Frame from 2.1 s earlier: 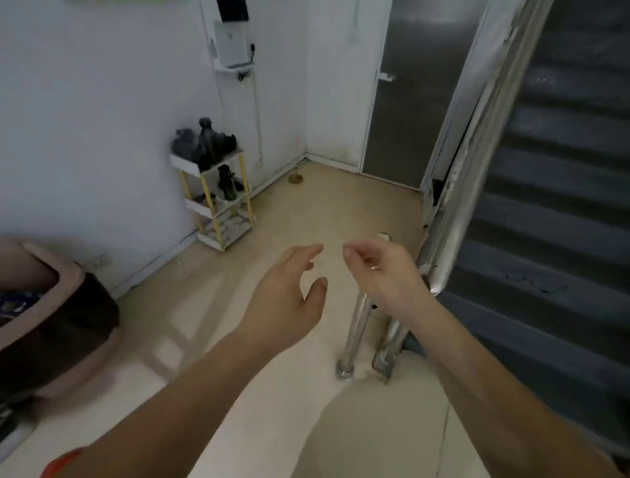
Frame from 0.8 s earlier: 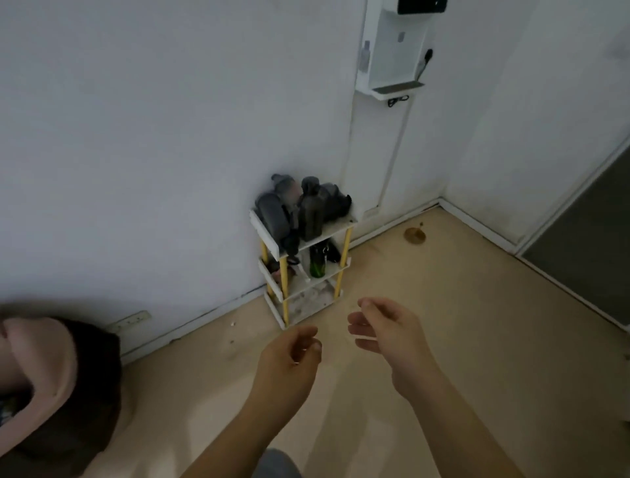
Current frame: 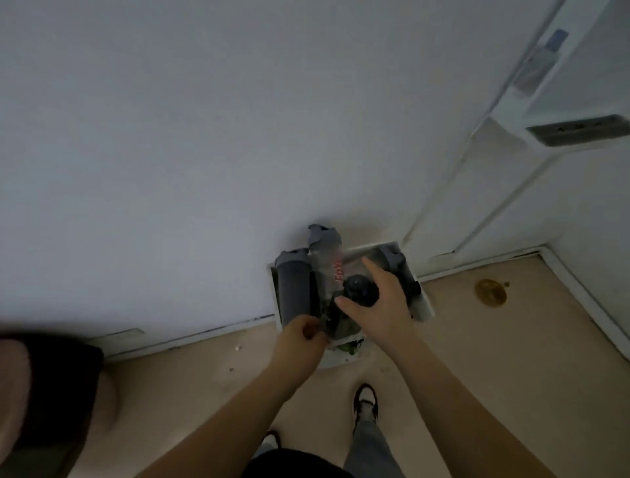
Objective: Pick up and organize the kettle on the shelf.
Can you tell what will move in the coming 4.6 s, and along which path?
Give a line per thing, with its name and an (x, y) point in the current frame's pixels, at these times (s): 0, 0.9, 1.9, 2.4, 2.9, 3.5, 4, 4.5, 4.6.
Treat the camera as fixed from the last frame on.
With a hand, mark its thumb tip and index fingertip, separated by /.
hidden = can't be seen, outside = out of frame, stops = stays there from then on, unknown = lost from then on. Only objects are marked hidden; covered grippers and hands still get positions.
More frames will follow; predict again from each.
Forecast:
gray shaker bottle: (294, 287) (295, 288) (273, 310) (275, 319) (268, 306) (266, 294) (278, 284) stops
dark translucent sports bottle with strap: (354, 301) (365, 296) (345, 240) (299, 247) (289, 249) (287, 260) stops
left hand: (321, 334)/(323, 324) (312, 286)/(280, 270) (286, 275)/(255, 274) (276, 294)/(224, 294) (287, 289)/(213, 281) (289, 287)/(236, 272) (299, 283)/(254, 260) (300, 285)/(254, 265) (298, 285)/(255, 265)
right hand: (338, 298)/(362, 260) (353, 291)/(362, 267) (340, 199)/(354, 190) (298, 211)/(311, 200) (278, 230)/(289, 216) (268, 252)/(281, 236) (325, 212)/(325, 222) (301, 243)/(316, 232) (304, 243)/(318, 227)

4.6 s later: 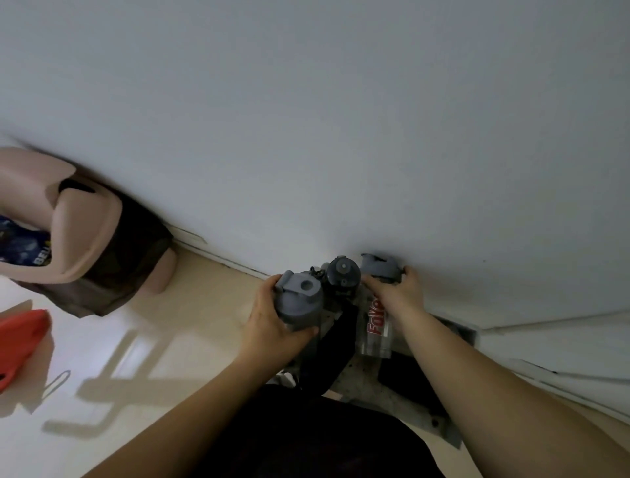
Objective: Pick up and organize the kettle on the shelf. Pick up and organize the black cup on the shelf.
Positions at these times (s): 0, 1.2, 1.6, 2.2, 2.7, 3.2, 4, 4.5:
gray shaker bottle: (299, 309) (302, 328) (296, 330) (273, 323) (259, 319) (295, 318) (320, 327) (321, 322)
clear FoYes shaker bottle with gray lid: (377, 307) (378, 372) (365, 380) (373, 381) stops
slim black bottle: (332, 350) (332, 350) (332, 350) (338, 343) (337, 338) (351, 329) (366, 303) (365, 304)
left hand: (316, 329)/(285, 278) (312, 364)/(288, 303) (303, 368)/(283, 309) (278, 358)/(251, 296) (263, 352)/(233, 296) (297, 359)/(279, 290) (327, 355)/(316, 302) (310, 344)/(324, 298)
right hand: (359, 278)/(389, 266) (354, 391)/(396, 348) (344, 408)/(382, 364) (303, 411)/(300, 399) (304, 394)/(297, 379) (350, 345)/(348, 311) (374, 308)/(370, 284) (364, 307)/(370, 279)

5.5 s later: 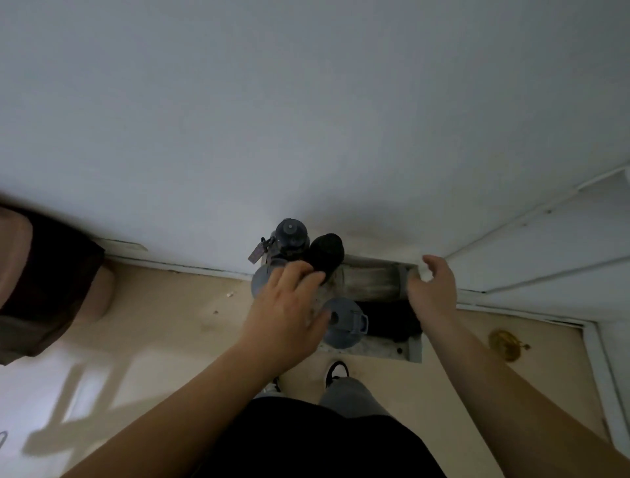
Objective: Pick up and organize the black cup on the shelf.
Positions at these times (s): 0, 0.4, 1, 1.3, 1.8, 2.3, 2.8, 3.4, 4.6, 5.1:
clear FoYes shaker bottle with gray lid: (343, 323) (348, 321) (325, 313) (335, 312) (332, 313) (326, 301) (328, 304) (321, 304) stops
black cup: (388, 319) (388, 319) (380, 326) (379, 327) (391, 322) (378, 315) (387, 316) (382, 307) stops
clear shaker bottle with gray lid: (379, 282) (379, 282) (379, 282) (379, 282) (379, 282) (379, 282) (379, 282) (378, 276) (377, 269) (360, 260)
left hand: (327, 312)/(321, 275) (361, 338)/(354, 301) (355, 329)/(319, 298) (361, 330)/(333, 283) (336, 339)/(332, 285) (347, 325)/(320, 281) (351, 318)/(327, 287) (371, 322)/(380, 302) (366, 329)/(378, 300) (366, 323)/(373, 298)
right hand: (412, 268)/(422, 257) (405, 307)/(415, 317) (382, 334)/(401, 319) (377, 320)/(401, 312) (382, 318)/(405, 306) (362, 331)/(361, 296) (376, 311)/(378, 285) (392, 293)/(398, 264) (383, 286)/(386, 246) (350, 270)/(352, 241)

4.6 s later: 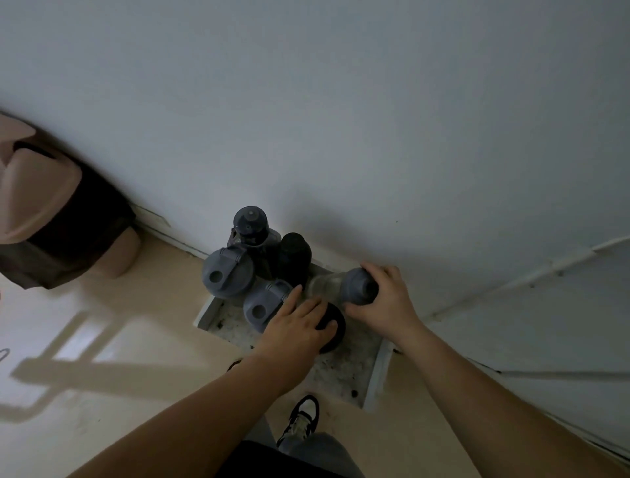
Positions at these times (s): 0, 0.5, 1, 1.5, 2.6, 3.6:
black cup: (328, 327) (323, 323) (326, 323) (323, 324) (315, 323) (311, 325)
clear shaker bottle with gray lid: (342, 288) (324, 273) (329, 273) (327, 274) (331, 278) (331, 278)
left hand: (309, 348)/(332, 322) (309, 341)/(326, 316) (322, 341)/(333, 313) (303, 343)/(325, 318) (262, 328)/(264, 302) (264, 326)/(263, 299)
right hand: (340, 307)/(361, 268) (307, 277)/(325, 252) (311, 289)/(339, 263) (324, 296)/(335, 247) (310, 323)/(321, 317) (301, 317)/(327, 307)

